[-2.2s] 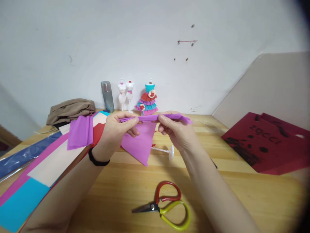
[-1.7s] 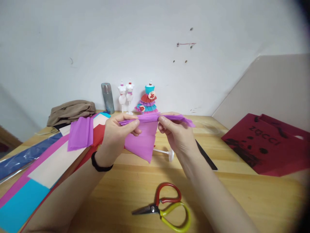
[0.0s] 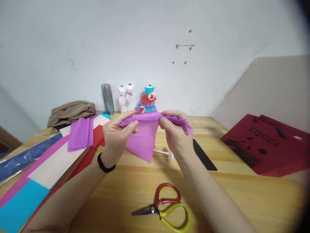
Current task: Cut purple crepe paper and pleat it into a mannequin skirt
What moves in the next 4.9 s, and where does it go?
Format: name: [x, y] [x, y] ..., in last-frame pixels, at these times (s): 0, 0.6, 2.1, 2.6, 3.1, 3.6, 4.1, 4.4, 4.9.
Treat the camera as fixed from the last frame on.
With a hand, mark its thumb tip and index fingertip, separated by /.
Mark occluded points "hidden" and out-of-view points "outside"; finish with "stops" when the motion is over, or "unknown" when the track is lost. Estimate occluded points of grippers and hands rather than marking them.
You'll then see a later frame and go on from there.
left hand: [138, 121]/[134, 112] [137, 120]/[136, 114] [134, 120]/[134, 121] [135, 120]/[133, 119] [136, 120]/[133, 119] [136, 121]/[132, 120] [138, 121]/[131, 116] [137, 121]/[133, 117] [136, 120]/[131, 119]

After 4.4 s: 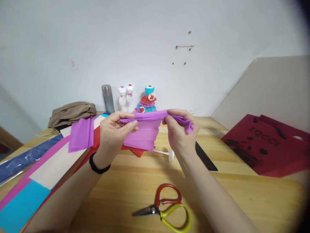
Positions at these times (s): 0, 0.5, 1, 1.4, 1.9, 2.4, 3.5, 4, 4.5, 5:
purple crepe paper sheet: [146, 127] [145, 128] [145, 128] [143, 127] [144, 128] [143, 128] [144, 128] [143, 126] [142, 126] [142, 123]

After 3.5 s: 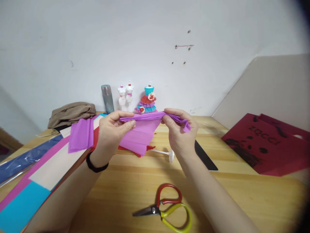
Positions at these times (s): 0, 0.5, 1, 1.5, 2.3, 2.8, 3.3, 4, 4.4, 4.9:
purple crepe paper sheet: [143, 128] [143, 126] [141, 126] [141, 123] [144, 126] [145, 132] [147, 140] [145, 142] [146, 142] [147, 144]
left hand: [137, 122]/[134, 116] [138, 122]/[133, 116] [135, 120]/[134, 115] [134, 120]/[133, 114] [135, 121]/[135, 121] [135, 122]/[131, 111] [150, 132]/[147, 124] [142, 129]/[142, 132] [145, 129]/[143, 134] [143, 132]/[143, 135]
right hand: [162, 116]/[164, 111] [162, 116]/[165, 111] [162, 115]/[165, 111] [162, 115]/[164, 110] [164, 114]/[164, 116] [163, 118]/[164, 119] [156, 126]/[155, 129] [151, 136]/[148, 111] [155, 133]/[147, 116] [148, 129]/[151, 128]

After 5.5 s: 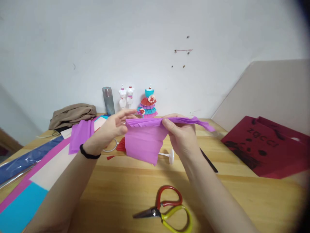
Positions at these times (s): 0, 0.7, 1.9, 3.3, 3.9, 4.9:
purple crepe paper sheet: [148, 136] [148, 139] [148, 139] [146, 134] [144, 140] [145, 142]
left hand: [134, 127]/[138, 112] [141, 134]/[142, 123] [144, 129]/[141, 128] [142, 128]/[139, 118] [141, 129]/[139, 133] [140, 136]/[137, 138]
right hand: [161, 118]/[163, 120] [158, 120]/[159, 121] [153, 122]/[155, 122] [154, 121]/[154, 122] [148, 126]/[148, 126] [153, 127]/[151, 130]

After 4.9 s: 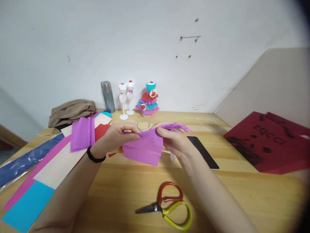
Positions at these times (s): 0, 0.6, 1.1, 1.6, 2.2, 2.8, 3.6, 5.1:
purple crepe paper sheet: [147, 144] [147, 144] [148, 136] [149, 136] [146, 138] [145, 137] [142, 143] [141, 148]
left hand: [142, 137]/[138, 139] [142, 134]/[138, 135] [145, 131]/[140, 125] [142, 132]/[143, 122] [140, 130]/[141, 123] [141, 132]/[143, 122] [143, 137]/[144, 129] [143, 138]/[145, 128]
right hand: [156, 129]/[153, 130] [152, 132]/[153, 131] [157, 123]/[159, 123] [159, 120]/[160, 122] [156, 123]/[158, 124] [158, 122]/[158, 120] [155, 124]/[156, 122] [146, 136]/[144, 128]

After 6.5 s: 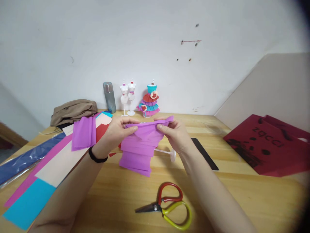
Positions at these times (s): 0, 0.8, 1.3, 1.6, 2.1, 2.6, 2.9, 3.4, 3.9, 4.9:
left hand: [139, 128]/[140, 123] [139, 127]/[142, 124] [141, 128]/[143, 124] [142, 127]/[143, 125] [140, 127]/[143, 122] [142, 129]/[140, 122] [139, 128]/[138, 123] [135, 132]/[134, 125] [145, 127]/[142, 127] [142, 124]/[137, 122]
right hand: [156, 126]/[156, 120] [161, 123]/[162, 120] [163, 128]/[163, 125] [163, 130]/[161, 127] [158, 125]/[151, 118] [155, 125]/[157, 125] [159, 122]/[160, 122] [160, 121]/[161, 120] [160, 123]/[160, 122] [157, 123]/[158, 123]

